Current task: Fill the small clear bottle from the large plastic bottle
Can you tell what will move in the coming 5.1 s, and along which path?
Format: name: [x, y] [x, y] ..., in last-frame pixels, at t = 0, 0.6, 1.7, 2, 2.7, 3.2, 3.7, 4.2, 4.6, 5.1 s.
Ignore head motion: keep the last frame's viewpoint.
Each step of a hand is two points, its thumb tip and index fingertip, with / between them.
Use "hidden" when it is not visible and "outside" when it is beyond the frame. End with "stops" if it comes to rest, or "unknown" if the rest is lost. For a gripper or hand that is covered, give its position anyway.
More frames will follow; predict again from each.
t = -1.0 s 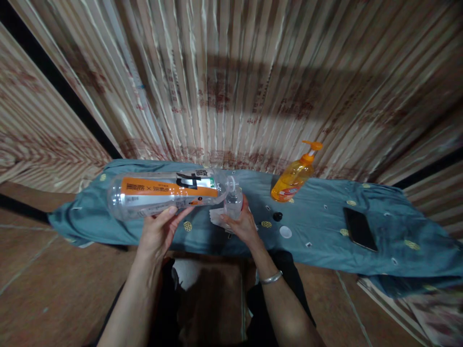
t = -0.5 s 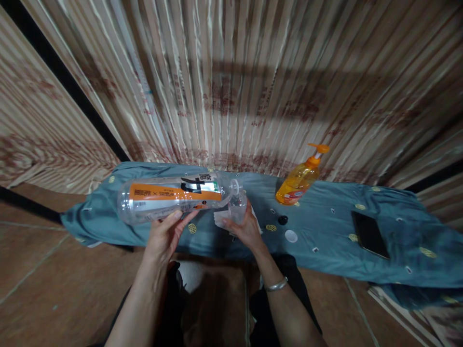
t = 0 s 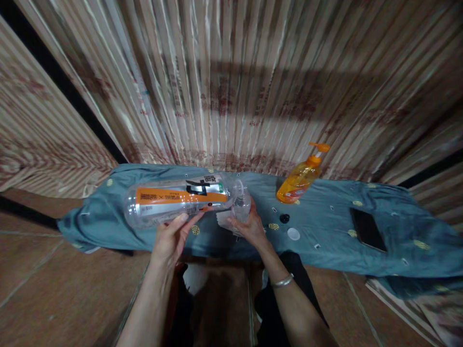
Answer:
large clear plastic bottle with orange label: [179, 200] [174, 201] [176, 200] [177, 200] [175, 199] [172, 198] stops
left hand: [191, 211]/[182, 203] [190, 209]/[180, 199] [186, 207]/[178, 194] stops
right hand: [228, 218]/[244, 193] [227, 218]/[242, 194] [228, 217]/[238, 199] [228, 217]/[238, 199] [229, 221]/[238, 200] stops

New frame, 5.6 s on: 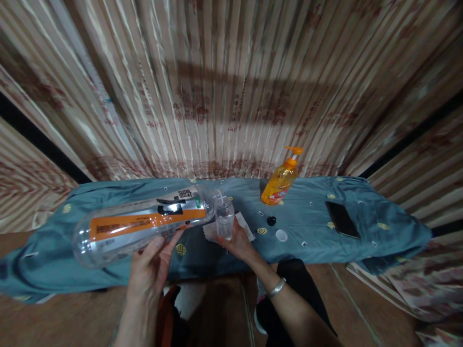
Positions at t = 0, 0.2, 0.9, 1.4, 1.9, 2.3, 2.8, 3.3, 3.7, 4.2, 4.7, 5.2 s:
large clear plastic bottle with orange label: [146, 224] [146, 223] [147, 218] [149, 211] [146, 211] [145, 219] [143, 220] [144, 220] [144, 221] [139, 221] [136, 218] [134, 219]
left hand: [168, 231]/[158, 223] [166, 230]/[157, 225] [167, 228]/[157, 225] [164, 221]/[152, 211] [164, 222]/[152, 211] [170, 225]/[160, 218] [167, 227]/[159, 221] [166, 227]/[160, 227] [174, 227]/[165, 229] [172, 228]/[161, 219] [170, 227]/[159, 220] [168, 226]/[157, 224]

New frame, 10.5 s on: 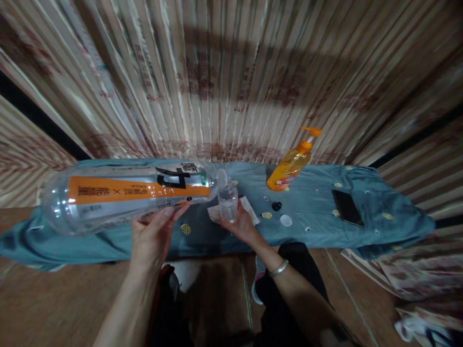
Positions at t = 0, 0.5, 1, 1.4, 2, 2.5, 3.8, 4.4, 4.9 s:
left hand: [179, 205]/[167, 208] [178, 204]/[162, 206] [177, 205]/[160, 205] [178, 207]/[160, 206] [180, 205]/[161, 194] [183, 205]/[162, 197] [183, 204]/[167, 207] [181, 204]/[166, 196] [182, 204]/[167, 199]

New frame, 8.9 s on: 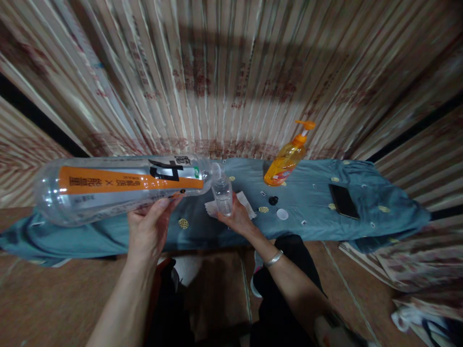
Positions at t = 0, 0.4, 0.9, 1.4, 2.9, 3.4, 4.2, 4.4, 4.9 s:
large clear plastic bottle with orange label: [125, 187] [125, 186] [126, 186] [126, 185] [126, 185] [127, 187] [133, 185] [136, 185] [142, 187]
left hand: [174, 196]/[158, 195] [175, 196]/[158, 194] [173, 195]/[158, 189] [171, 195]/[158, 189] [171, 196]/[159, 197] [173, 196]/[159, 201] [173, 195]/[162, 199] [175, 195]/[163, 198] [177, 196]/[162, 184]

